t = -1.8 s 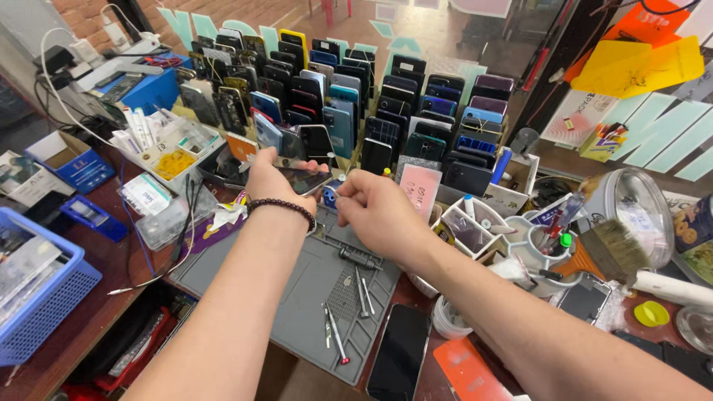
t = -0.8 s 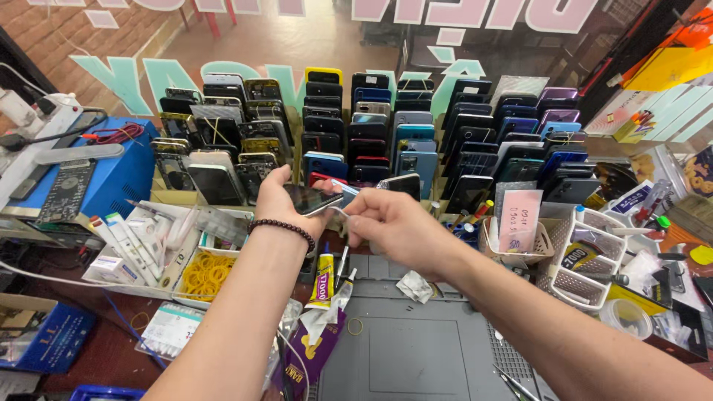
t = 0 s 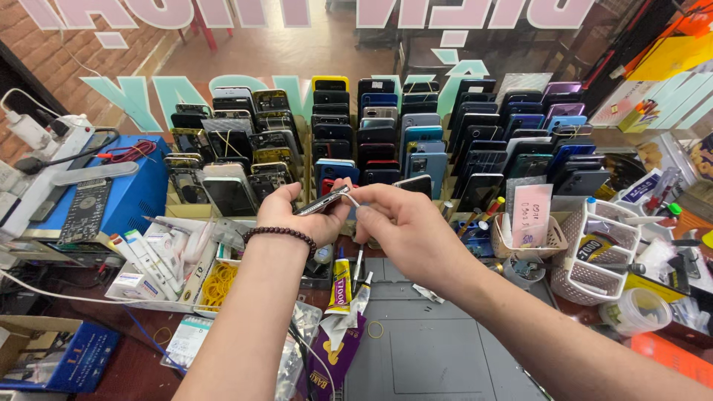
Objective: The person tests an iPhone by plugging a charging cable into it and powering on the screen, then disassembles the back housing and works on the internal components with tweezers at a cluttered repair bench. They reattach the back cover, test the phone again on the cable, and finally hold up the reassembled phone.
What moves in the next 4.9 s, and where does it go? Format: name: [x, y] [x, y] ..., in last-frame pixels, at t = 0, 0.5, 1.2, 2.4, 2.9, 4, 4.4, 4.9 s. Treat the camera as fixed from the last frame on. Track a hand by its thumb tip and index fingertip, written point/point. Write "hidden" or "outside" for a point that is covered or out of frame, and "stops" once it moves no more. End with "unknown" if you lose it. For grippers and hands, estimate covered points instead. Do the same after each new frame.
black iPhone: [322, 202] [325, 199] [326, 204] [321, 195] [331, 192] [360, 200] [345, 204] [294, 207]
metal tweezers: [355, 204] [339, 208] hidden [329, 202] hidden [534, 206] [457, 223] [393, 262]
left hand: [298, 186]/[333, 188] [300, 184]/[339, 186] [292, 181]/[320, 181] [280, 164]/[298, 176] [291, 160]/[304, 172] [323, 169]/[336, 180] [302, 168]/[324, 171] [249, 171]/[284, 183]
right hand: [358, 214]/[339, 204] [355, 221]/[337, 202] [363, 221]/[350, 207] [348, 213]/[332, 207] [375, 217]/[359, 200] [427, 218]/[404, 213] [390, 228]/[366, 223] [399, 238]/[376, 236]

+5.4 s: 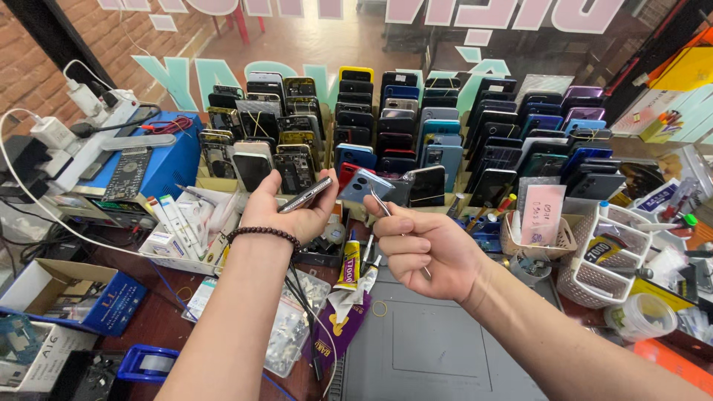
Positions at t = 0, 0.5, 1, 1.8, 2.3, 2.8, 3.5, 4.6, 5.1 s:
black iPhone: [304, 195] [286, 233] [232, 264] [131, 270] [133, 298] [125, 266] [134, 262] [121, 286] [105, 293]
metal tweezers: [397, 226] [439, 302] [420, 301] [390, 299] [390, 299] [390, 299] hidden hidden hidden
black charging cable: [305, 306] [305, 306] [305, 306] [305, 306] [289, 320] [266, 303] [218, 331] [232, 332] [225, 333]
white charging cable: [139, 255] [139, 255] [139, 255] [139, 255] [139, 255] [211, 238] [24, 263] stops
left hand: [274, 171]/[316, 175] [261, 203]/[301, 216] [203, 233]/[240, 225] [80, 241]/[121, 240] [79, 272]/[122, 273] [59, 243]/[112, 234] [59, 253]/[117, 237] [64, 258]/[108, 253] [43, 273]/[81, 265]
right hand: [394, 208]/[374, 200] [418, 297]/[416, 290] [379, 290]/[377, 284] [305, 303]/[306, 298] [277, 292]/[297, 271] [244, 221]/[224, 231] [167, 275]/[194, 279] [164, 297]/[193, 302] [156, 305]/[161, 302]

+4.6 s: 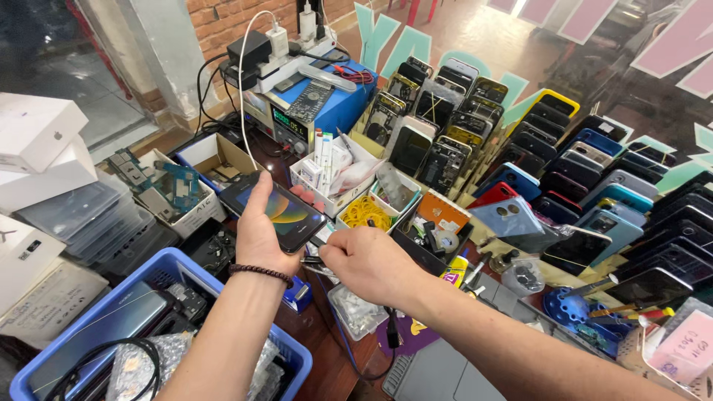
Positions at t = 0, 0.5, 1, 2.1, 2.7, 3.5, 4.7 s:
black iPhone: [285, 215] [273, 215] [257, 201] [205, 210] [218, 210] [238, 216] [221, 208]
black charging cable: [392, 327] [376, 319] [367, 317] [326, 332] [334, 330] [320, 343] [314, 345]
left hand: [262, 171]/[287, 182] [246, 176]/[266, 182] [187, 179]/[260, 174] [132, 203]/[206, 176] [144, 204]/[217, 176] [173, 191]/[240, 178] [144, 184]/[231, 167]
right hand: [323, 249]/[336, 264] [309, 249]/[308, 246] [297, 244]/[296, 238] [260, 253]/[261, 248] [270, 255]/[270, 251] [251, 198]/[246, 185] [272, 249]/[293, 246]

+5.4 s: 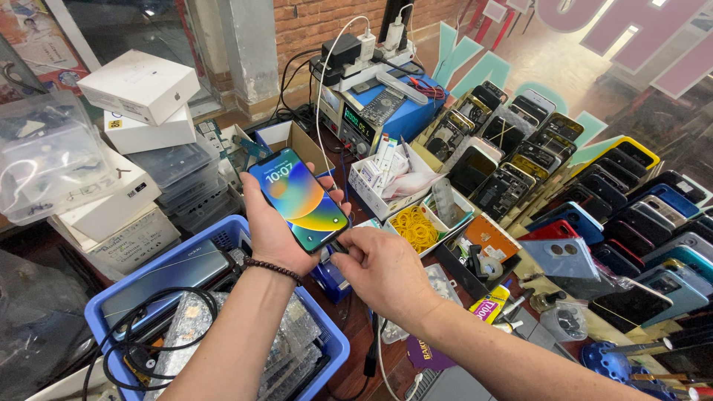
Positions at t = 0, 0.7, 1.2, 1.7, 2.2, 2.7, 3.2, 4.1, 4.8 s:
black iPhone: [299, 200] [282, 200] [289, 200] [293, 198] [305, 202] [324, 207] [323, 222] [317, 231] [316, 231]
black charging cable: [372, 351] [385, 317] [389, 318] [390, 316] [379, 305] [385, 317] stops
left hand: [242, 174]/[311, 168] [238, 200]/[290, 170] [248, 187]/[297, 171] [231, 181]/[301, 170] [247, 177]/[314, 170] [278, 185]/[333, 188] [276, 188]/[328, 189] [313, 209]/[317, 210] [309, 206]/[314, 211]
right hand: [334, 262]/[344, 247] [328, 220]/[326, 243] [327, 221]/[322, 242] [335, 227]/[330, 250] [348, 236]/[353, 254] [327, 252]/[343, 181] [339, 238]/[345, 196] [343, 243]/[341, 207] [339, 245]/[339, 210]

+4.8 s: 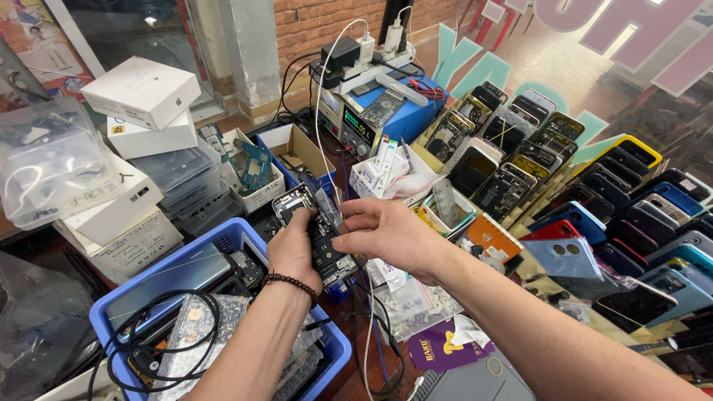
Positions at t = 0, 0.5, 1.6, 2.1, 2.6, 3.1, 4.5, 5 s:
black iPhone: [317, 234] [318, 236] [331, 231] [332, 232] [333, 228] [345, 228] [328, 212] [332, 203]
black charging cable: [384, 317] [384, 317] [384, 317] [384, 317] [384, 317] [384, 317] [406, 332] [417, 341]
left hand: [311, 209]/[316, 213] [313, 213]/[317, 215] [283, 201]/[334, 202] [297, 202]/[327, 199] [282, 202]/[334, 197] [295, 203]/[344, 199] [286, 189]/[329, 181] [275, 172]/[348, 169]
right hand: [340, 248]/[341, 212] [339, 249]/[340, 214] [356, 235]/[355, 206] [357, 227]/[354, 203] [358, 230]/[357, 201] [371, 232]/[369, 203] [374, 254]/[366, 269] [361, 258]/[354, 268]

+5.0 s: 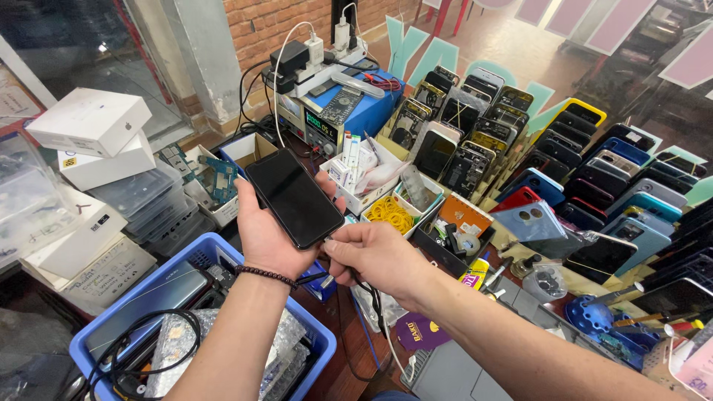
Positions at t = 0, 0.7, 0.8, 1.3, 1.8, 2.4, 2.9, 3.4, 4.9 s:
black iPhone: [294, 198] [321, 219] [321, 226] [304, 239] [310, 240] [310, 239] [310, 239] [308, 239] [296, 230]
black charging cable: [378, 310] [367, 299] stops
left hand: [233, 176]/[304, 163] [283, 198]/[328, 191] [278, 198]/[327, 194] [288, 222]/[295, 215] [296, 221]/[295, 217] [297, 216]/[299, 217] [299, 213]/[302, 214] [296, 216]/[297, 216] [287, 218]/[296, 217]
right hand: [330, 247]/[325, 258] [339, 257]/[342, 218] [334, 247]/[337, 207] [336, 222]/[322, 212] [339, 234]/[323, 219] [337, 234]/[323, 220] [337, 234]/[325, 217] [332, 232]/[320, 217] [299, 266]/[322, 200]

